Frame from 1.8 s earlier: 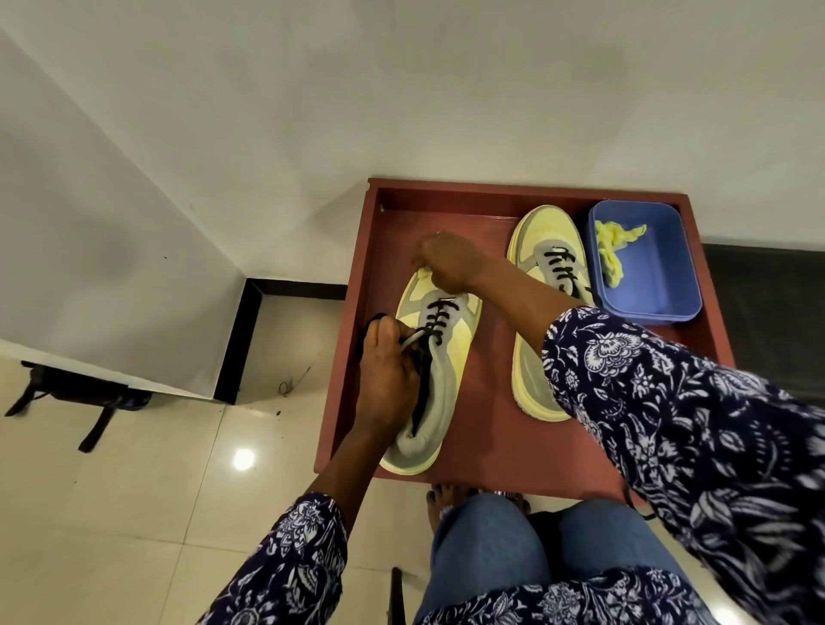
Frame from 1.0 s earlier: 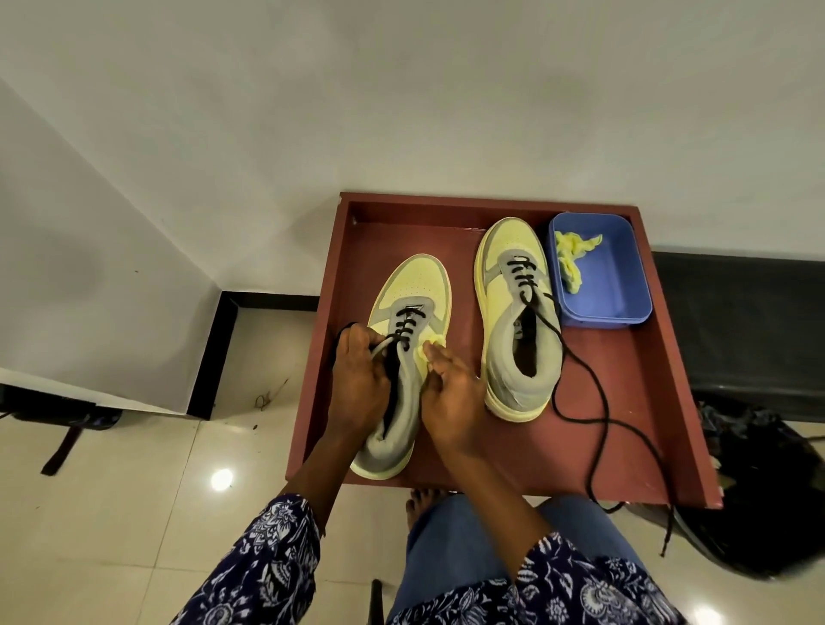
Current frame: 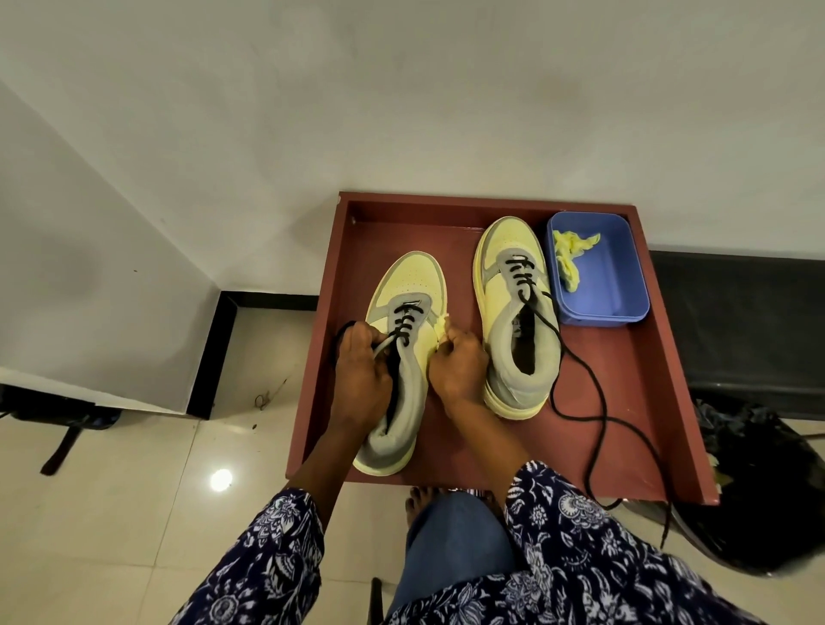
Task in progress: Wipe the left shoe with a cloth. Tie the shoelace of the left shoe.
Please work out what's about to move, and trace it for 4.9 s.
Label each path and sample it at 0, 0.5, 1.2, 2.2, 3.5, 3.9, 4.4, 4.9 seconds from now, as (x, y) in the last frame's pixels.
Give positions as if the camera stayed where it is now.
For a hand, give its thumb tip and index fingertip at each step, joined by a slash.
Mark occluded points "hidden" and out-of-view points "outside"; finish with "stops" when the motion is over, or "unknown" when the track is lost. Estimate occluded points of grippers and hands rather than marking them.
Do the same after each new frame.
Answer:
yellow and grey sneaker: (402, 361) (399, 360) (412, 351) (429, 346) stops
small yellow cloth: (442, 330) (426, 411) (457, 399) (477, 424) (534, 393) (605, 339) (629, 287) (618, 294)
left hand: (376, 350)/(380, 342) (380, 344)/(380, 342) (404, 331)/(401, 336) (436, 347)/(426, 327) (526, 370)/(530, 376) (593, 352)/(604, 345) (624, 321)/(622, 294) (616, 324)/(618, 291)
right hand: (447, 345)/(446, 321) (428, 427)/(411, 407) (462, 419)/(443, 391) (478, 423)/(473, 401) (537, 391)/(537, 373) (600, 353)/(601, 338) (639, 311)/(629, 287) (630, 308)/(624, 285)

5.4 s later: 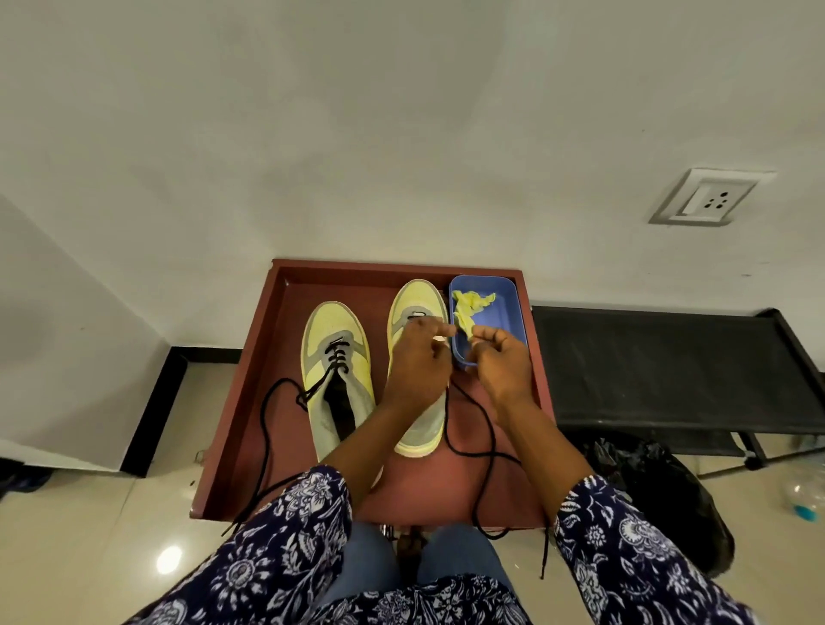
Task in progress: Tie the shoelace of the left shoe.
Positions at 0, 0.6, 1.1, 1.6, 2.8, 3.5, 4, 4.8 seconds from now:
black shoelace: (316, 384) (312, 381) (305, 379) (298, 371) (274, 352) (255, 320) (219, 289) (178, 242)
left hand: (429, 343)/(444, 329) (288, 399)/(299, 382) (296, 395)/(293, 400) (287, 360)/(288, 359) (280, 312)/(267, 324) (260, 299)/(240, 294) (289, 347)/(287, 311) (205, 139)/(236, 155)
right hand: (472, 342)/(464, 331) (345, 367)/(340, 349) (347, 380)/(334, 352) (342, 384)/(349, 365) (291, 361)/(292, 352) (271, 294)/(281, 308) (239, 241)/(237, 256) (153, 28)/(143, 33)

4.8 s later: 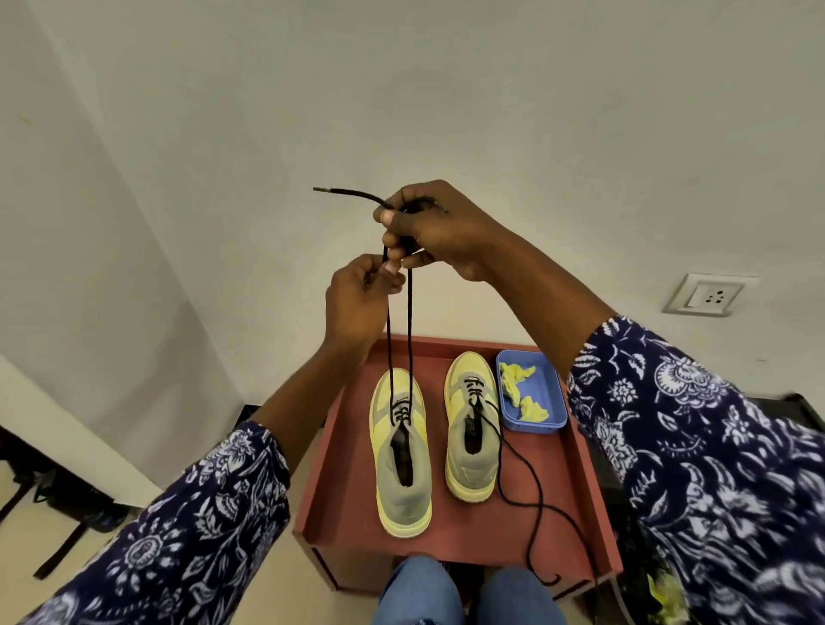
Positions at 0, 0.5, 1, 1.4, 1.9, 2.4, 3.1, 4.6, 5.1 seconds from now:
black shoelace: (400, 309) (403, 286) (404, 283) (405, 279) (405, 279) (404, 279) (415, 311) (401, 404) (397, 397)
left hand: (387, 258)/(399, 266) (383, 167)/(396, 176) (392, 126)/(394, 129) (396, 112)/(397, 119) (393, 114)/(396, 118) (390, 112)/(391, 115) (390, 159)/(389, 165) (389, 403)/(396, 404) (405, 406)/(405, 418)
right hand: (387, 214)/(378, 215) (410, 144)/(408, 129) (412, 112)/(414, 122) (407, 113)/(416, 116) (411, 112)/(414, 112) (413, 113)/(416, 116) (419, 153)/(419, 154) (418, 396)/(407, 388) (414, 409)/(401, 387)

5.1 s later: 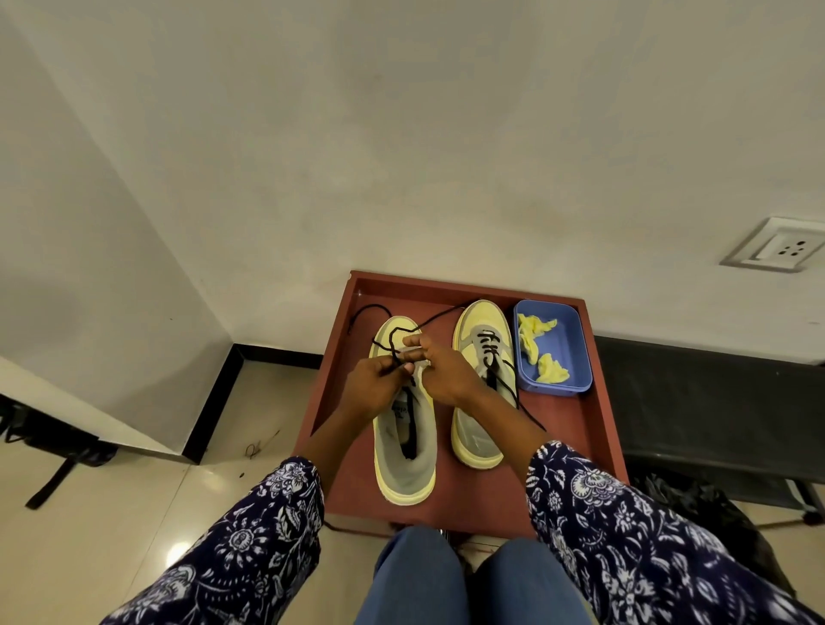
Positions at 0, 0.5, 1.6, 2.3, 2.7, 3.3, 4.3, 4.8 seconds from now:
black shoelace: (401, 354) (406, 364) (410, 361) (409, 362) (413, 366) (410, 361) (408, 380) (407, 378)
left hand: (410, 364)/(409, 377) (406, 369)/(408, 370) (393, 373)/(405, 359) (402, 373)/(400, 372) (399, 374)/(392, 375) (387, 363)/(385, 364) (348, 376)/(348, 389) (391, 381)/(397, 373)
right hand: (421, 370)/(406, 342) (414, 389)/(413, 390) (416, 373)/(412, 359) (418, 377)/(421, 374) (459, 350)/(458, 340) (427, 331)/(428, 320) (498, 375)/(488, 388) (429, 388)/(414, 368)

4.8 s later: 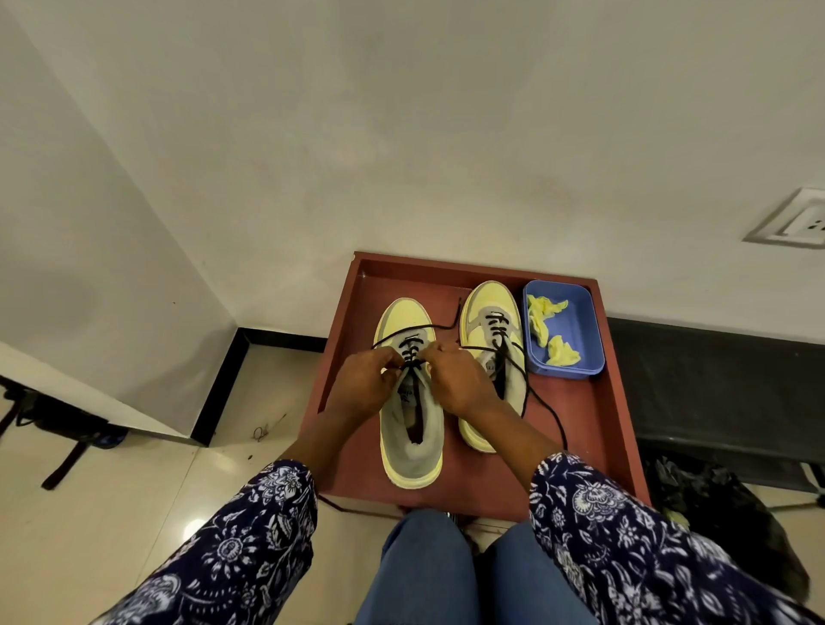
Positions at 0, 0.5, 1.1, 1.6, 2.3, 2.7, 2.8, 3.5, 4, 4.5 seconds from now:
left hand: (397, 364)/(402, 356) (393, 361)/(397, 357) (385, 365)/(391, 366) (395, 353)/(384, 376) (393, 348)/(404, 339) (400, 348)/(395, 344) (405, 349)/(404, 345) (403, 335)/(407, 347) (412, 347)/(409, 363) (425, 353)/(417, 369)
right hand: (436, 371)/(419, 351) (442, 361)/(432, 359) (446, 361)/(437, 359) (434, 365)/(442, 379) (424, 350)/(411, 340) (418, 356)/(427, 342) (417, 356)/(429, 343) (412, 356)/(410, 349) (420, 351)/(416, 345) (421, 349)/(417, 344)

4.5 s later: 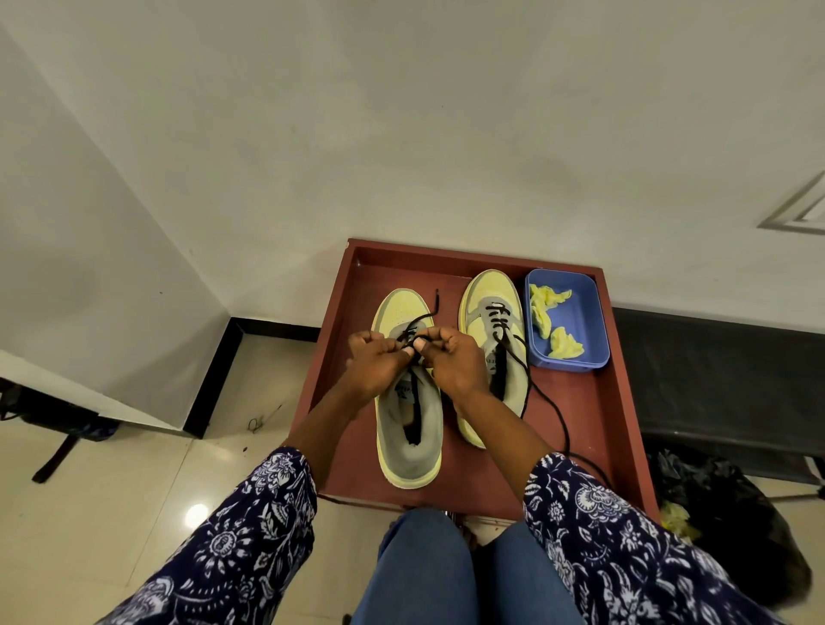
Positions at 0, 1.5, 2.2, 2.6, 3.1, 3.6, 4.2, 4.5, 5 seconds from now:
black shoelace: (412, 344) (407, 351) (409, 361) stops
left hand: (422, 347)/(414, 363) (391, 351)/(388, 351) (378, 359)/(382, 356) (376, 363)/(381, 364) (378, 362)/(380, 368) (372, 361)/(369, 372) (364, 360)/(357, 369) (363, 366)/(366, 363) (392, 403)/(394, 366)
right hand: (417, 343)/(414, 337) (430, 354)/(425, 355) (430, 337)/(433, 349) (447, 322)/(460, 344) (445, 321)/(474, 341) (449, 336)/(472, 352) (455, 344)/(476, 358) (453, 350)/(471, 366) (430, 367)/(423, 340)

